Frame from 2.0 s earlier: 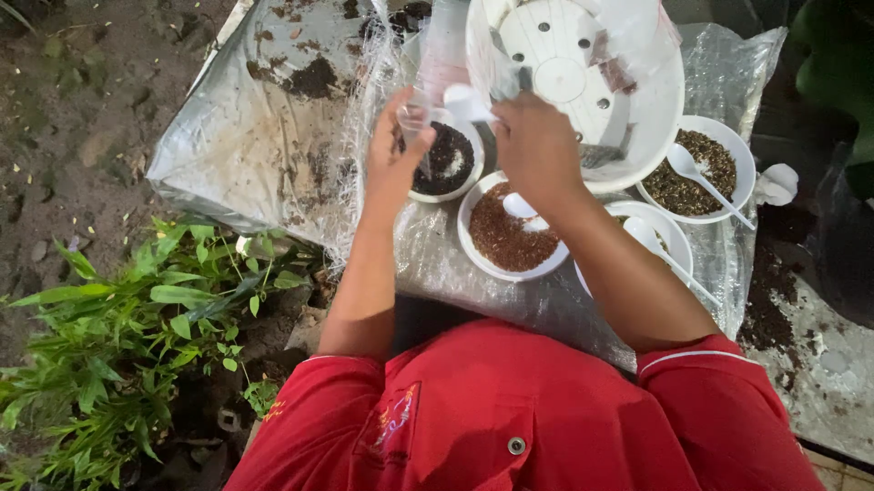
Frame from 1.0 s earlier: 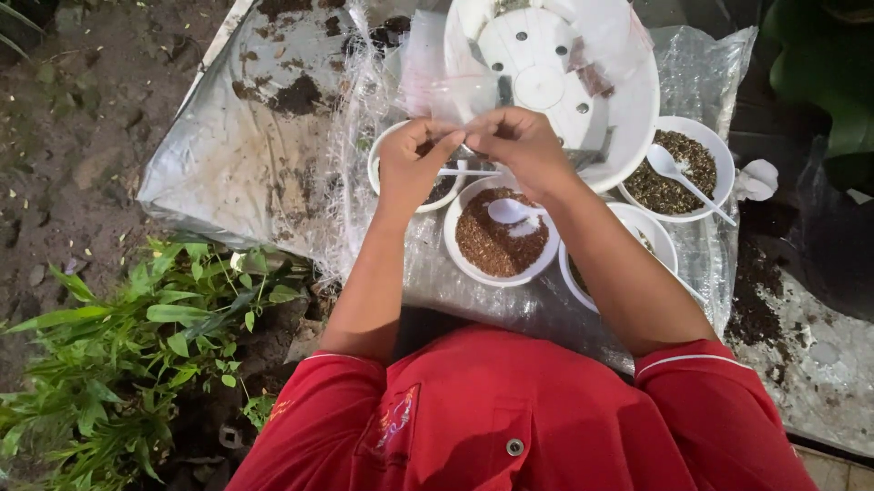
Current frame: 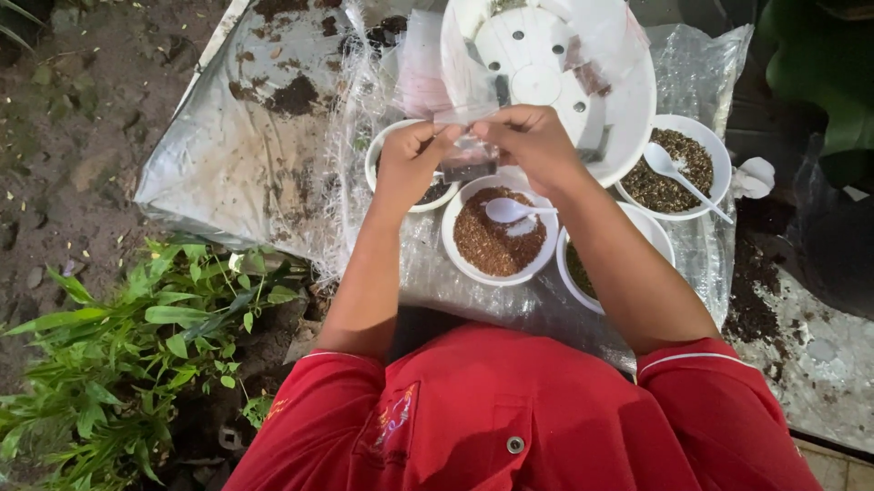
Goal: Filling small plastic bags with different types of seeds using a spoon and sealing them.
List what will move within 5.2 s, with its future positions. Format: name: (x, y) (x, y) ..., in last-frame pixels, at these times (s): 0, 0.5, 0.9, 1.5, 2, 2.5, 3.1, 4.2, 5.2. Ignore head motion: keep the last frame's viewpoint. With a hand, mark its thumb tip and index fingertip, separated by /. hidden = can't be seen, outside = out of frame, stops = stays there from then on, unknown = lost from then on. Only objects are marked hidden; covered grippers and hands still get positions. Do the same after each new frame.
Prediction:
small clear bag of black seeds: (466, 142) (465, 146) (469, 145) (513, 100) (512, 39) (480, 61) (475, 55) stops
left hand: (456, 123)/(462, 145) (459, 127)/(464, 139) (454, 125)/(463, 125) (410, 118)/(401, 97) (391, 125)/(387, 106) (385, 128)/(385, 113) (384, 130)/(385, 115) (442, 133)/(432, 113) (438, 129)/(418, 111)
right hand: (476, 127)/(475, 124) (471, 132)/(470, 128) (478, 129)/(482, 131) (540, 81)/(529, 82) (533, 19)/(525, 14) (492, 70)/(477, 49) (408, 98)/(419, 96) (430, 121)/(424, 82) (447, 138)/(436, 115)

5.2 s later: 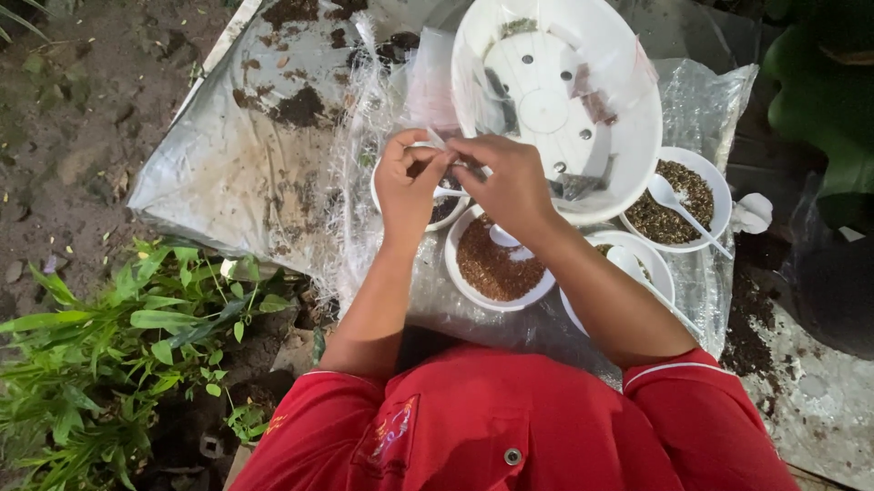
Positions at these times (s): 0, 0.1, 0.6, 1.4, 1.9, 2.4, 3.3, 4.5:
small clear bag of brown seeds: (440, 145) (439, 145) (448, 153) (453, 166) (461, 168) (458, 168) (456, 164) (445, 165)
left hand: (450, 155)/(430, 136) (451, 154)/(430, 136) (447, 162)/(435, 147) (480, 181)/(456, 125) (482, 186)/(468, 136) (476, 185)/(465, 137) (472, 181)/(462, 132) (472, 181)/(455, 130)
right hand: (458, 164)/(449, 141) (459, 166)/(449, 144) (474, 151)/(459, 146) (474, 166)/(458, 157) (480, 173)/(462, 164) (468, 177)/(461, 160) (457, 174)/(454, 157) (458, 166)/(449, 158)

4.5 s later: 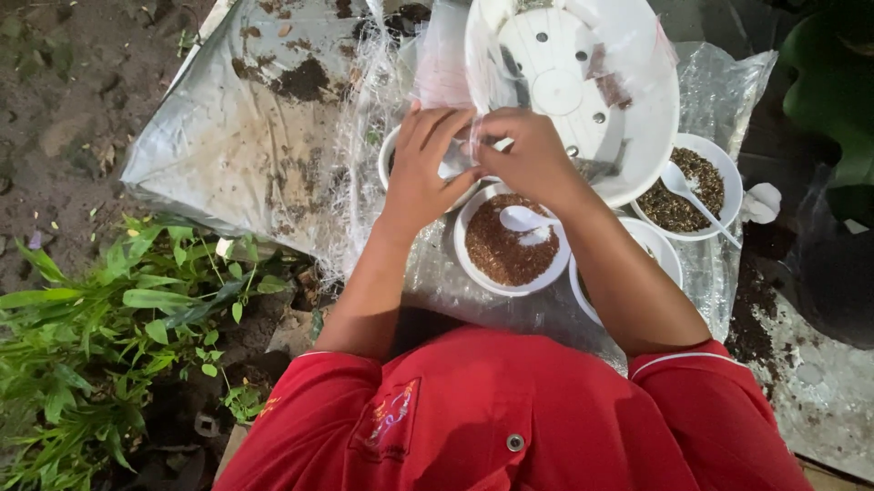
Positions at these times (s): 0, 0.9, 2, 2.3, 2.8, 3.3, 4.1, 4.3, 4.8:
small clear bag of brown seeds: (463, 146) (434, 143) (441, 146) (446, 129) (459, 148) (457, 166) (460, 185) (469, 196) (472, 192)
white plastic spoon: (534, 221) (539, 225) (539, 227) (536, 222) (519, 208) (514, 226) (507, 232) (502, 238) (516, 236)
left hand: (490, 163)/(476, 109) (451, 155)/(433, 114) (458, 164)/(444, 118) (460, 149)/(454, 106) (483, 179)/(468, 121) (481, 198)/(467, 138) (480, 210)/(473, 152) (486, 223)/(483, 163) (484, 221)/(482, 159)
right hand: (476, 147)/(466, 139) (574, 238)/(569, 248) (585, 241)/(570, 251) (567, 235)/(558, 245) (540, 222)/(541, 229) (531, 238)/(534, 236) (527, 242)/(524, 234) (521, 245)/(517, 237) (533, 244)/(534, 230)

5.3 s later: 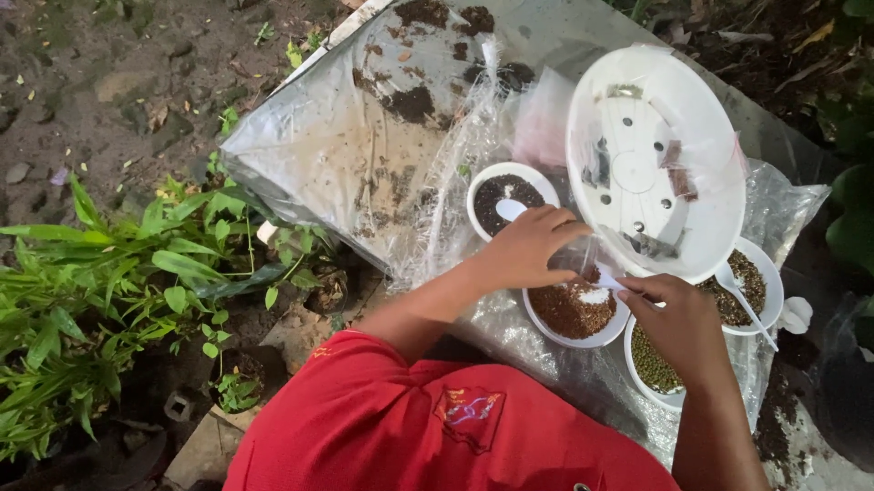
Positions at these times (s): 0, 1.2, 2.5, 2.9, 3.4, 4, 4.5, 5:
small clear bag of brown seeds: (578, 255) (585, 260) (590, 217) (561, 206) (553, 197) (582, 241) (601, 236) (601, 221)
white plastic spoon: (612, 282) (624, 269) (593, 286) (588, 291) (577, 264) (627, 259) (652, 238) (596, 293)
left hand: (575, 278)/(588, 232) (574, 273)/(601, 230) (567, 194)/(624, 185) (532, 184)/(601, 173) (533, 186)/(590, 161) (597, 266)/(600, 206) (617, 266)/(617, 206) (635, 204)/(630, 171)
right hand: (622, 295)/(620, 280) (637, 281)/(636, 269) (594, 267)/(606, 245) (609, 306)/(611, 292) (599, 284)/(604, 283) (666, 285)/(652, 269) (696, 261)/(684, 248) (632, 278)/(633, 246)

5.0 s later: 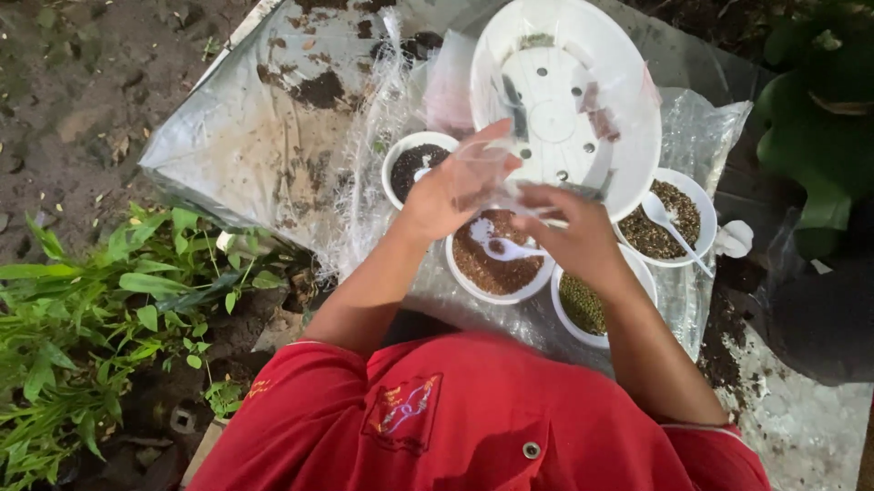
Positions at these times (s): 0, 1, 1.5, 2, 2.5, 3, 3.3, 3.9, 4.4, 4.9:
small clear bag of brown seeds: (481, 175) (527, 165) (539, 164) (540, 165) (541, 164) (536, 161) (541, 170) (606, 95) (599, 80) (600, 87)
left hand: (496, 152)/(508, 121) (517, 155)/(529, 153) (533, 151)/(542, 161) (534, 146)/(538, 151) (535, 133)/(541, 149) (538, 124)/(550, 128) (545, 155)/(546, 109) (499, 151)/(493, 121) (420, 119)/(425, 95) (424, 96)/(410, 107)
right hand: (518, 226)/(520, 195) (539, 166)/(538, 166) (543, 161)/(544, 154) (554, 156)/(547, 146) (552, 143)/(542, 137) (557, 140)/(545, 136) (552, 161)/(548, 153) (625, 68)/(639, 35) (594, 83)/(612, 41) (505, 140)/(498, 119)

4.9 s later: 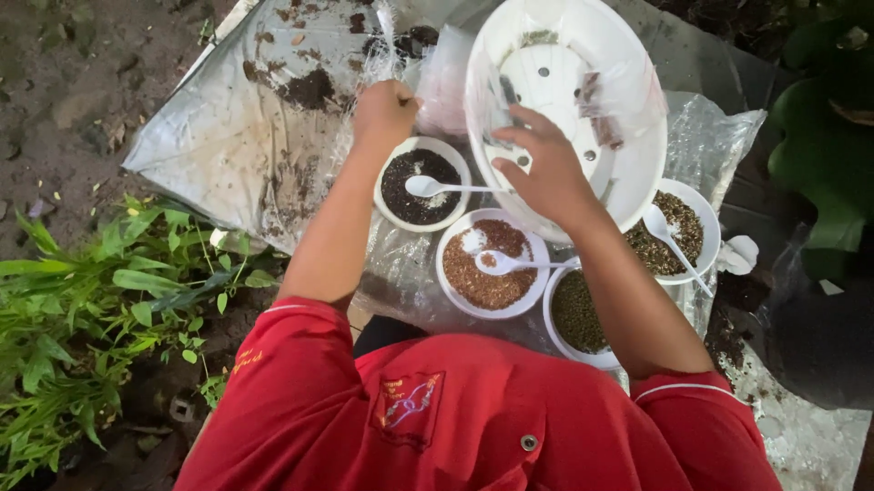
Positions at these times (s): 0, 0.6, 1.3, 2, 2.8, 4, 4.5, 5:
small clear plastic bag: (422, 98) (473, 167) (476, 184) (465, 180) (394, 164) (381, 170) (382, 171) (385, 177)
white plastic spoon: (442, 187) (442, 187) (442, 187) (442, 187) (442, 187) (428, 173) (427, 188) (441, 189)
left hand: (416, 103)/(400, 117) (463, 160)/(460, 168) (484, 187)/(461, 170) (461, 205)/(465, 173) (415, 170)/(399, 128) (396, 164)/(388, 137) (394, 166)/(386, 138) (415, 197)/(390, 143)
right hand: (498, 159)/(491, 135) (483, 182)/(483, 166) (487, 196)/(482, 179) (485, 187)/(470, 189) (455, 189)/(443, 183) (441, 182)/(431, 169) (440, 189)/(425, 178) (456, 200)/(447, 188)

